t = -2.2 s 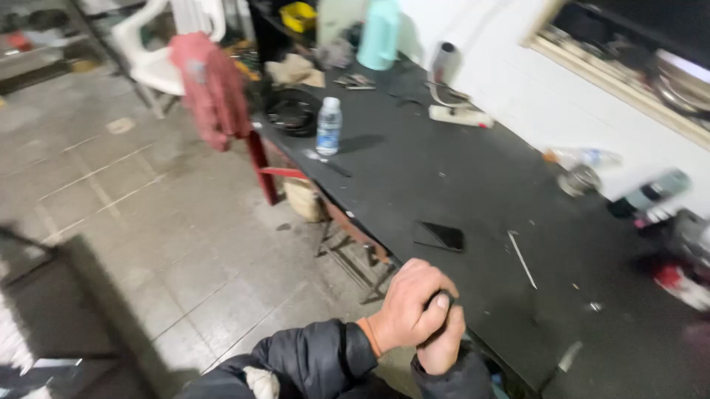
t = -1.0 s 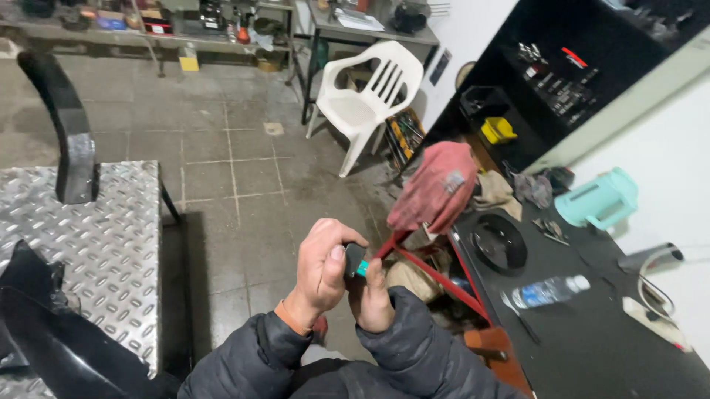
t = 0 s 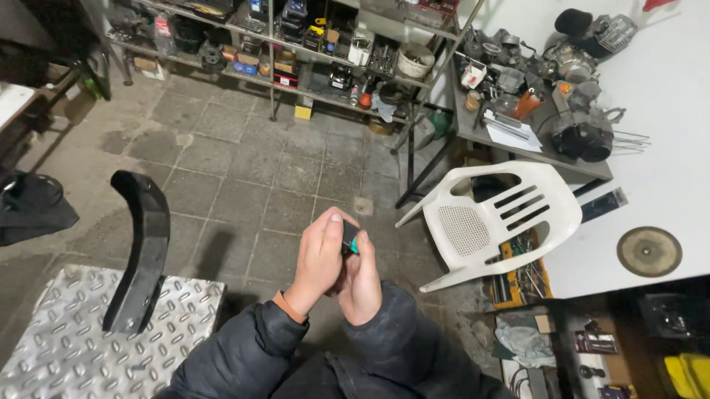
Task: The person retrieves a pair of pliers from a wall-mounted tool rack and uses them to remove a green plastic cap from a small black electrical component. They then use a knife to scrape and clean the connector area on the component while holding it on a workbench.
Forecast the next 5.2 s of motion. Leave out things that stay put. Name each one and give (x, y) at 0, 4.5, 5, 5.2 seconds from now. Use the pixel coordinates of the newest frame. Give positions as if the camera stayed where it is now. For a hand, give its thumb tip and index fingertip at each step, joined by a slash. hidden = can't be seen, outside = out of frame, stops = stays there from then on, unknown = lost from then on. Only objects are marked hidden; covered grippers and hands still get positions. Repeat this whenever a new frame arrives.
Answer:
right hand: (366, 237)/(328, 236) outside unknown

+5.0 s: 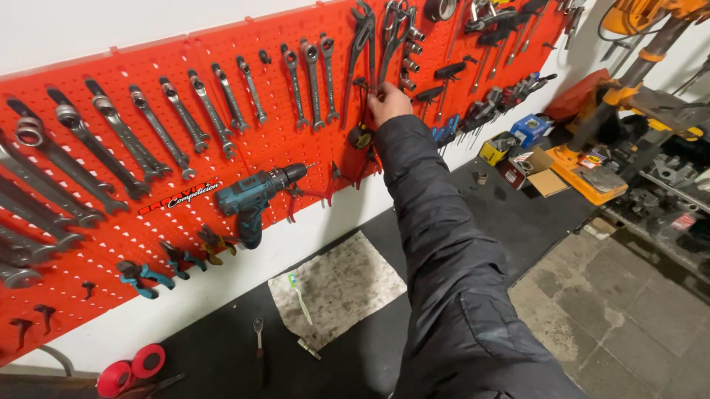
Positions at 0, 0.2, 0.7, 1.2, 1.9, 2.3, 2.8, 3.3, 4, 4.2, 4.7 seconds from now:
red-handled slip-joint pliers: (389, 53) (385, 57) (298, 248) outside outside outside outside outside outside outside outside
right hand: (368, 98)/(376, 92) (377, 95)/(386, 93) (322, 224)/(311, 247) outside outside outside outside outside outside outside outside

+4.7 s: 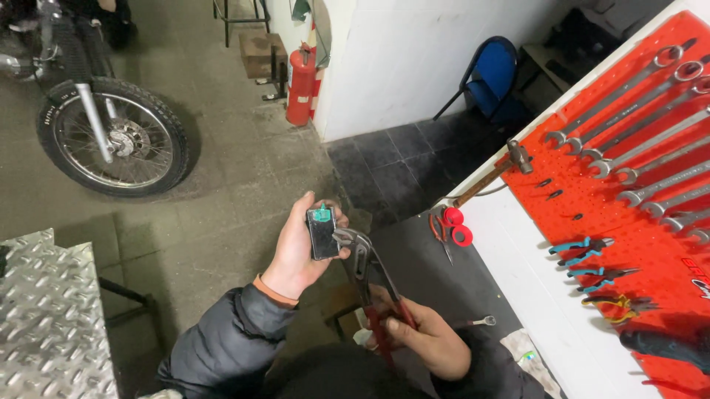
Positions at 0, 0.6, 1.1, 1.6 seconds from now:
green plastic cap: (322, 215) (331, 225) (342, 241) (341, 272)
red-handled slip-joint pliers: (377, 287) (374, 287) (382, 299) (402, 318)
left hand: (309, 193)/(333, 208) (317, 199)/(343, 219) (337, 221)/(344, 231) (322, 242)/(323, 239)
right hand: (391, 321)/(370, 300) (380, 320)/(366, 312) (392, 327)/(370, 317) (422, 359)/(399, 349)

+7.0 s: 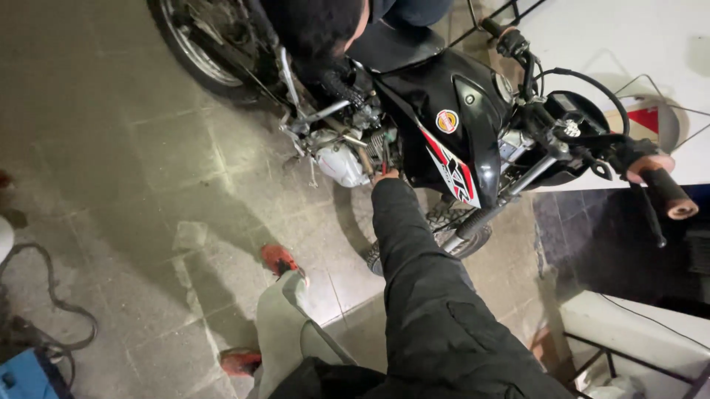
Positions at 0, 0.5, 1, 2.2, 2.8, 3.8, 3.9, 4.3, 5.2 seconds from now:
red-handled slip-joint pliers: (385, 162) (365, 139) (326, 198) outside outside hidden hidden hidden hidden
right hand: (378, 176)/(391, 174) (366, 157)/(374, 154) (320, 217)/(321, 209) outside outside unknown

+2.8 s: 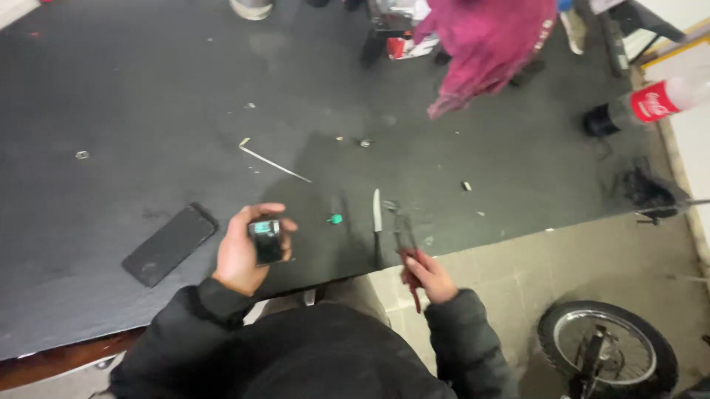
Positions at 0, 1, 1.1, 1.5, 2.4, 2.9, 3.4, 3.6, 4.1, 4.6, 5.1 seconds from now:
small black electrical component: (266, 242) (225, 154) (222, 152) (216, 152) (227, 172) (229, 171) (234, 169) (236, 171) (236, 175) (226, 180) (225, 177)
red-handled slip-joint pliers: (406, 248) (330, 179) (291, 163) (226, 163) (230, 229) (234, 219) (250, 216) (239, 219) (265, 235) (334, 225) (412, 218)
left hand: (246, 208)/(279, 210) (199, 109)/(242, 117) (197, 105)/(240, 114) (182, 105)/(230, 109) (189, 118)/(235, 120) (185, 114)/(243, 122) (191, 115)/(248, 126) (190, 117)/(246, 127) (190, 116)/(251, 131) (179, 118)/(250, 140) (179, 113)/(245, 136)
right hand: (408, 265)/(397, 257) (372, 252)/(353, 234) (352, 248)/(335, 236) (323, 238)/(301, 231) (331, 259)/(301, 235) (326, 248)/(300, 229) (323, 247)/(303, 234) (320, 248)/(298, 236) (336, 266)/(321, 234) (375, 259)/(362, 226) (406, 242)/(422, 219)

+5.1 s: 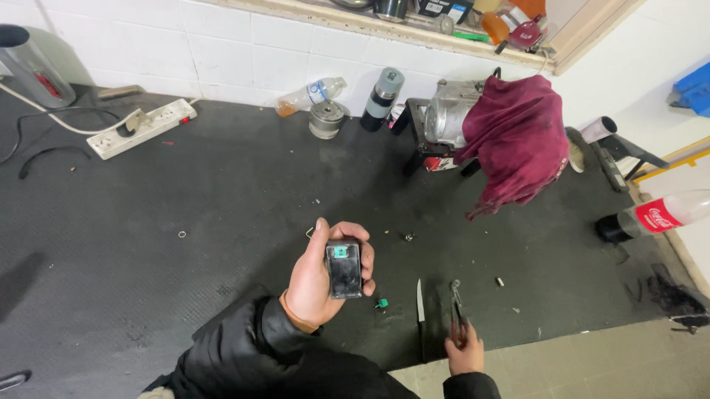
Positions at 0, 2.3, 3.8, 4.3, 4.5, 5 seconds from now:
small black electrical component: (345, 269) hidden hidden hidden hidden (379, 305)
red-handled slip-joint pliers: (459, 314) (349, 248) stops
black-handled knife: (422, 319) (325, 303) (376, 271) (563, 280) (512, 261) (485, 337)
right hand: (447, 339)/(461, 316) (316, 321)/(318, 307) (358, 285)/(359, 270) (537, 283)/(546, 283) (490, 273)/(495, 266) (455, 367)/(451, 351)

